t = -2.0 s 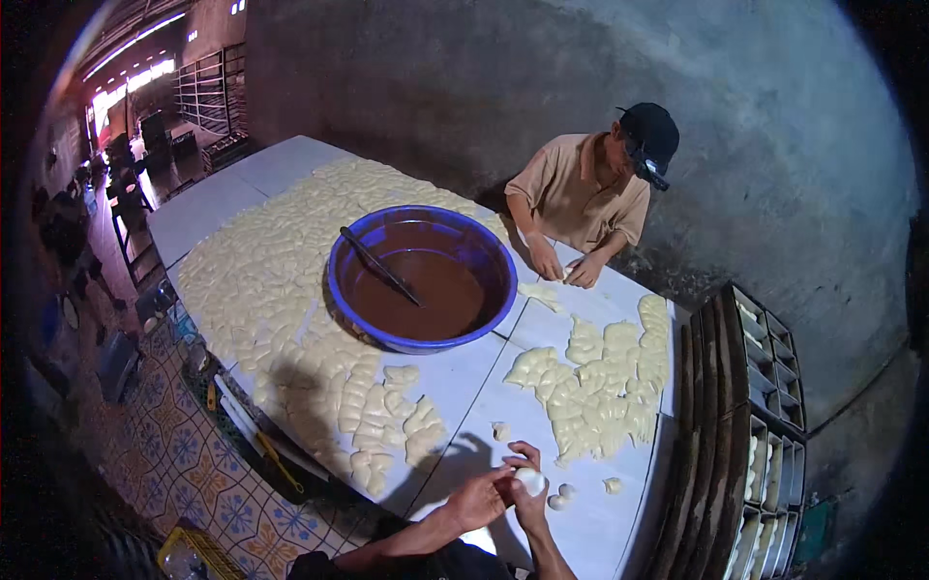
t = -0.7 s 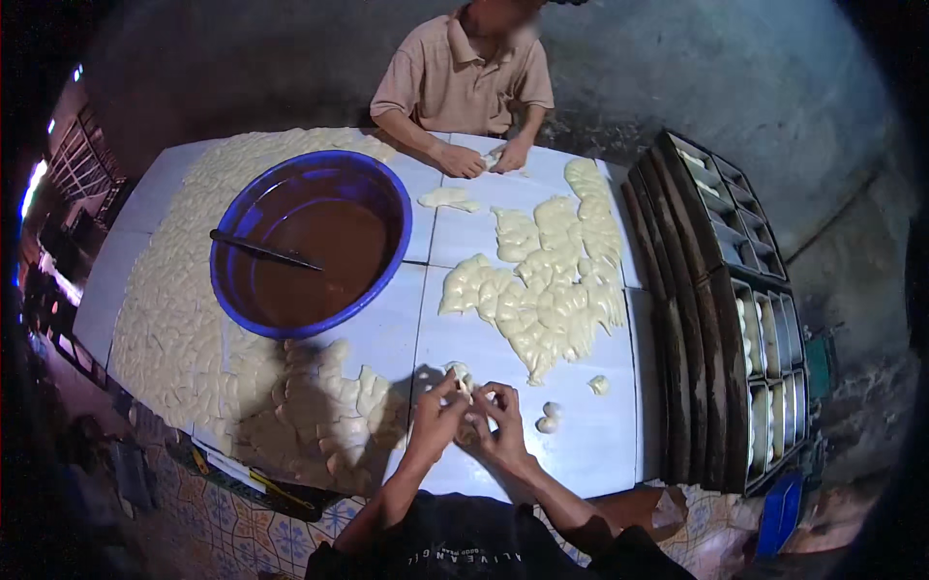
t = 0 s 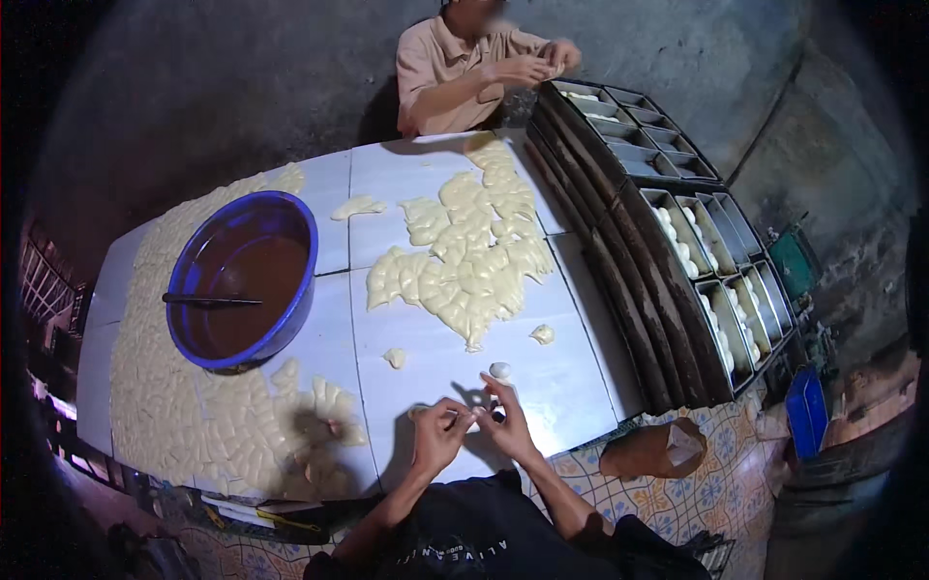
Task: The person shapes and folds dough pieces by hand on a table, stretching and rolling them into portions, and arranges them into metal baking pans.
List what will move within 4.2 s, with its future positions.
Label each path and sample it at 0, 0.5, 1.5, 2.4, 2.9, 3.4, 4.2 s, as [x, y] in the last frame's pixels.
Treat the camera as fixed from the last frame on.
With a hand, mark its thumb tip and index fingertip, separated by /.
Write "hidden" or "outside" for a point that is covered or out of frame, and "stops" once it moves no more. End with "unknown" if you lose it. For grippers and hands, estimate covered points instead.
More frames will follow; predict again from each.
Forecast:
pale dough piece: [473, 415] [523, 392] [519, 392] [519, 392] [519, 392] [519, 392] hidden
pale dough piece: [541, 335] [541, 335] [435, 400] [319, 307] [411, 384] [457, 412] [512, 382]
left hand: [472, 416]/[464, 400] [404, 396]/[401, 375] [403, 388]/[416, 383] [309, 278]/[318, 306] [409, 390]/[403, 364] [452, 405]/[449, 400] [411, 412]/[415, 406]
right hand: [476, 410]/[478, 382] [540, 375]/[536, 357] [405, 399]/[400, 373] [403, 368]/[401, 345] [423, 390]/[413, 375] [458, 407]/[456, 382] [517, 392]/[513, 365]

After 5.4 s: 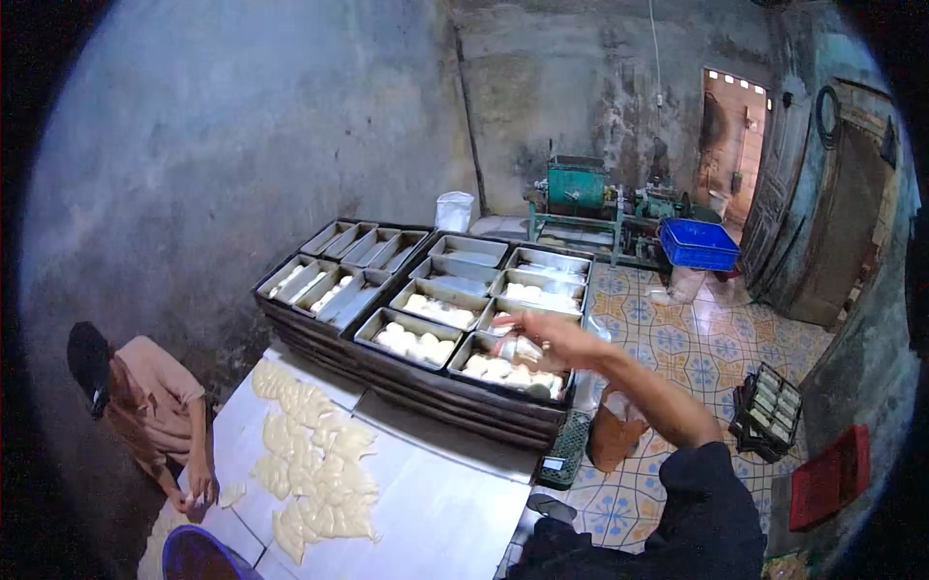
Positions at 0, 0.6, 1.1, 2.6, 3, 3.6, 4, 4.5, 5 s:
small dough ball: [505, 348] [519, 293] [519, 293] hidden hidden hidden hidden hidden hidden
small dough ball: [508, 352] [519, 298] [519, 298] hidden hidden hidden hidden hidden hidden
pale dough piece: [525, 351] [535, 300] [535, 300] hidden hidden hidden hidden hidden hidden
pale dough piece: [527, 345] [536, 295] [536, 295] hidden hidden hidden hidden hidden hidden
pale dough piece: hidden [431, 530] [476, 500] hidden outside outside [406, 574] hidden hidden
left hand: outside [422, 531]/[400, 517] [427, 508]/[423, 478] [233, 577]/outside outside outside outside outside outside
right hand: [525, 313]/[495, 329] [565, 289]/[559, 275] [473, 501]/[460, 489] [366, 579]/[359, 568] outside outside [410, 579]/[387, 563] outside outside/[358, 578]

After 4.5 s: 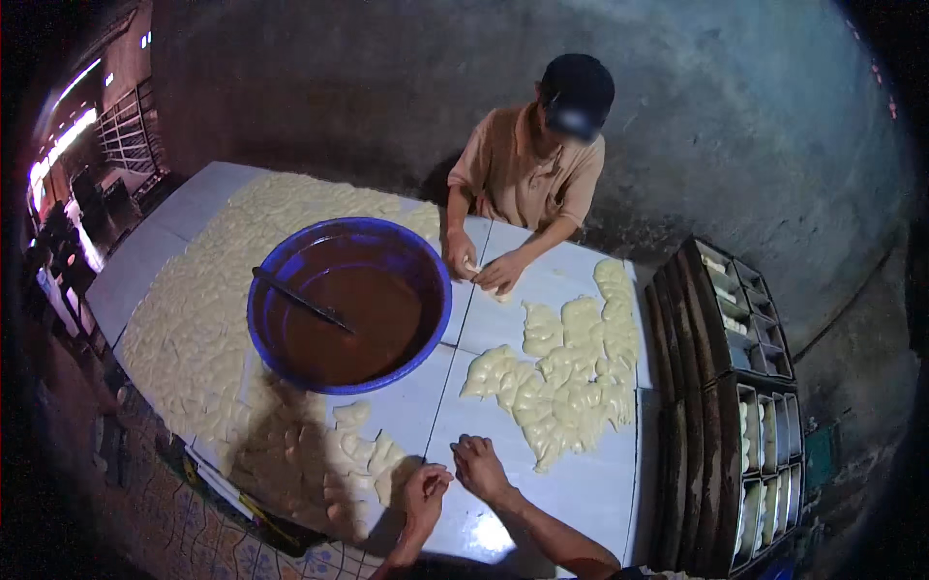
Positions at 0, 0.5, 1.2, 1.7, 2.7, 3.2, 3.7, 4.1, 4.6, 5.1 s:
pale dough piece: [480, 471] [489, 493] [413, 344] [415, 364] [491, 523] [504, 484] [504, 492] stops
pale dough piece: hidden hidden hidden hidden hidden [384, 460] [384, 460] [421, 466] [501, 499] [438, 511]
pale dough piece: hidden hidden hidden hidden hidden hidden [385, 443] [496, 451] [582, 506] [590, 510]
pale dough piece: hidden hidden hidden hidden hidden hidden hidden [461, 460] [565, 510] [568, 514]
left hand: [446, 476]/[446, 471] [489, 490]/[490, 482] [398, 308]/[419, 333] [428, 365]/[422, 373] [488, 506]/[488, 506] [428, 491]/[427, 482] [401, 481]/[373, 455] [420, 480]/[388, 454] [501, 527]/[500, 490] [434, 475]/[448, 493]
right hand: [460, 460]/[456, 443] [499, 483]/[496, 472] [505, 498]/[509, 448] [491, 471]/[491, 444] [495, 516]/[495, 497] [507, 496]/[502, 474] [393, 447]/[383, 429] [487, 442]/[494, 443] [584, 498]/[589, 493] [587, 498]/[597, 483]

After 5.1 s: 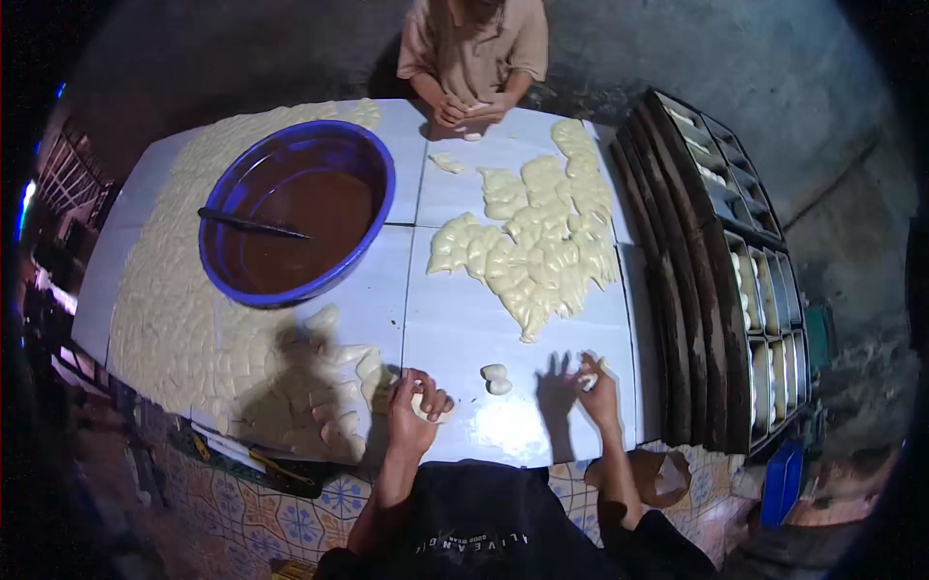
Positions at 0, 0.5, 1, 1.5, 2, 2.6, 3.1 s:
pale dough piece: [425, 407] [351, 385] [498, 383] [470, 372] [340, 273] [452, 355] [474, 400]
pale dough piece: [563, 386] [568, 390] [553, 415] stops
left hand: [409, 366]/[427, 383] [325, 356]/[336, 345] [479, 379]/[460, 343] [406, 365]/[456, 350] [334, 206]/[339, 245] [437, 347]/[446, 338] [484, 390]/[481, 390]
right hand: [580, 365]/[588, 347] [559, 398]/[558, 382] [491, 386]/[491, 365] [443, 382]/[442, 326] [474, 359]/[502, 312] [470, 364]/[463, 357] [488, 405]/[484, 390]

